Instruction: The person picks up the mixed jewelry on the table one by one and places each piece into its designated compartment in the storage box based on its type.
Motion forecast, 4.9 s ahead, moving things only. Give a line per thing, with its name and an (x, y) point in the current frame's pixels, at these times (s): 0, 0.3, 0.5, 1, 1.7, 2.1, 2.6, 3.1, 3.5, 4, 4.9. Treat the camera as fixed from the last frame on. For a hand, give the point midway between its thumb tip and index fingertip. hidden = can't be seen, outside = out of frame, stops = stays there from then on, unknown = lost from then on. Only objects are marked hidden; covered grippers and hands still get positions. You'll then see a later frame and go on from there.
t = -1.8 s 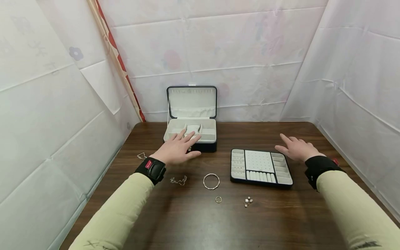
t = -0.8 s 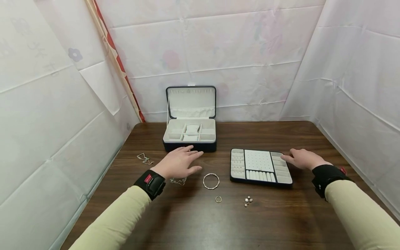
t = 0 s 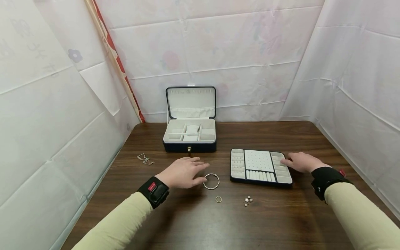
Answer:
left hand: (202, 174) (206, 179) (209, 183) (210, 192) (214, 203) (214, 205) (212, 203) (212, 201) (212, 202) (210, 201) (209, 199)

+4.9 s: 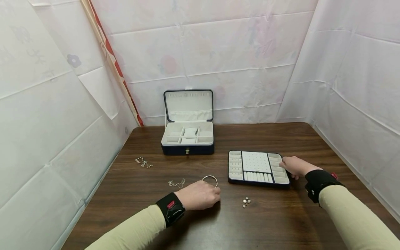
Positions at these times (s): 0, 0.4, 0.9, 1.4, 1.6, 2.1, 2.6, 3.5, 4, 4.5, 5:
small metal ring: hidden hidden hidden hidden hidden (227, 176) (230, 172) (237, 170) (239, 169) (243, 170) (248, 172)
left hand: (207, 201) (209, 197) (211, 193) (214, 186) (215, 184) (221, 179) (224, 175) (231, 172) (233, 171) (238, 172) (242, 175)

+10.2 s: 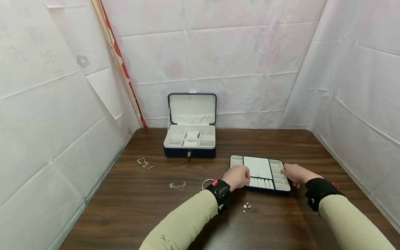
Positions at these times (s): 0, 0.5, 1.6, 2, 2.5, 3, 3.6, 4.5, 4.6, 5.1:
left hand: (243, 182) (242, 181) (240, 180) (237, 171) (225, 169) (224, 176) (224, 177) (221, 179) (220, 179) (216, 179)

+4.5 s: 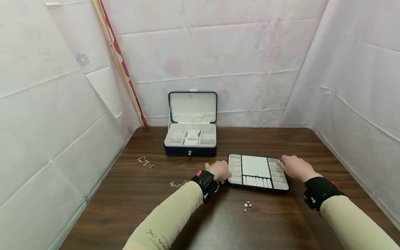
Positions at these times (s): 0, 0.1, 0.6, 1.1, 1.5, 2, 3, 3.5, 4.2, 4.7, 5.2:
navy jewelry tray with white compartments: (258, 173) (257, 173) (253, 173) (249, 172) stops
pearl earring: (249, 204) (249, 204) (249, 204) (249, 204) (249, 204) hidden hidden hidden (251, 202) (251, 194) (253, 185)
left hand: (221, 178) (221, 178) (216, 178) (213, 178) stops
right hand: (276, 166) (272, 164) (250, 172) (245, 197) (245, 210) (245, 212) (243, 209) (242, 209) (246, 203) (246, 196) (247, 184)

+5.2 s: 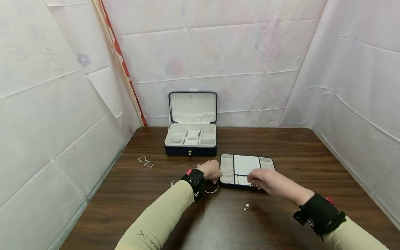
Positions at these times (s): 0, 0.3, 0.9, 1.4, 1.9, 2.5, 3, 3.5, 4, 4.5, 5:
right hand: (246, 184) (245, 182) (248, 179) (245, 176) (246, 176) (250, 168) (254, 164) (256, 164) (257, 167) (256, 168) (255, 169)

